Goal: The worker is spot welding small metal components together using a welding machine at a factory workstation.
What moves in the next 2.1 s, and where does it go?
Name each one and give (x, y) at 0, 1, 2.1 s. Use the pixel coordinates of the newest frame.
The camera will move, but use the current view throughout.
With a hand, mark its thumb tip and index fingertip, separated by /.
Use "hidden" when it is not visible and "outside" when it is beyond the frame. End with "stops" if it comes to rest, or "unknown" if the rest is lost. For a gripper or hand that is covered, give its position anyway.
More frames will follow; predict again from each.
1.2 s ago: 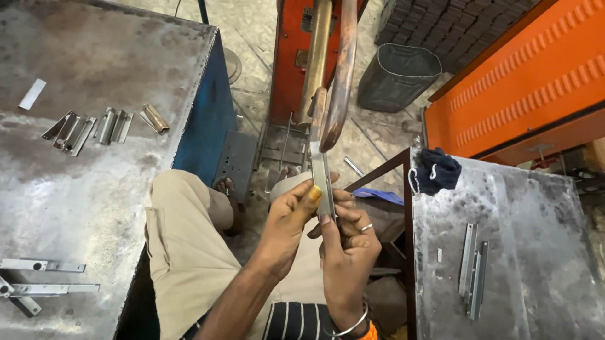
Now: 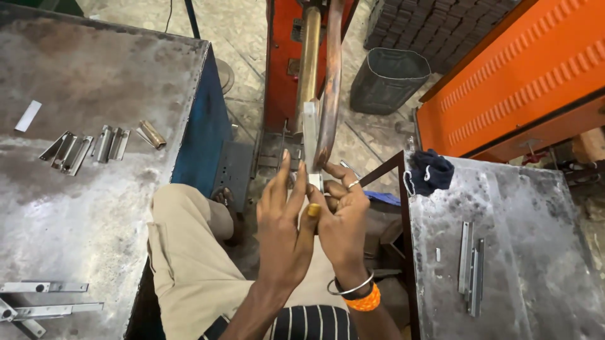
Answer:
silver metal channel bar: (312, 146) (307, 174) outside
left hand: (316, 202)/(302, 164) (275, 202)/(287, 180) (141, 226)/(125, 224)
right hand: (311, 189)/(321, 165) (306, 221)/(317, 197) (273, 224)/(276, 213)

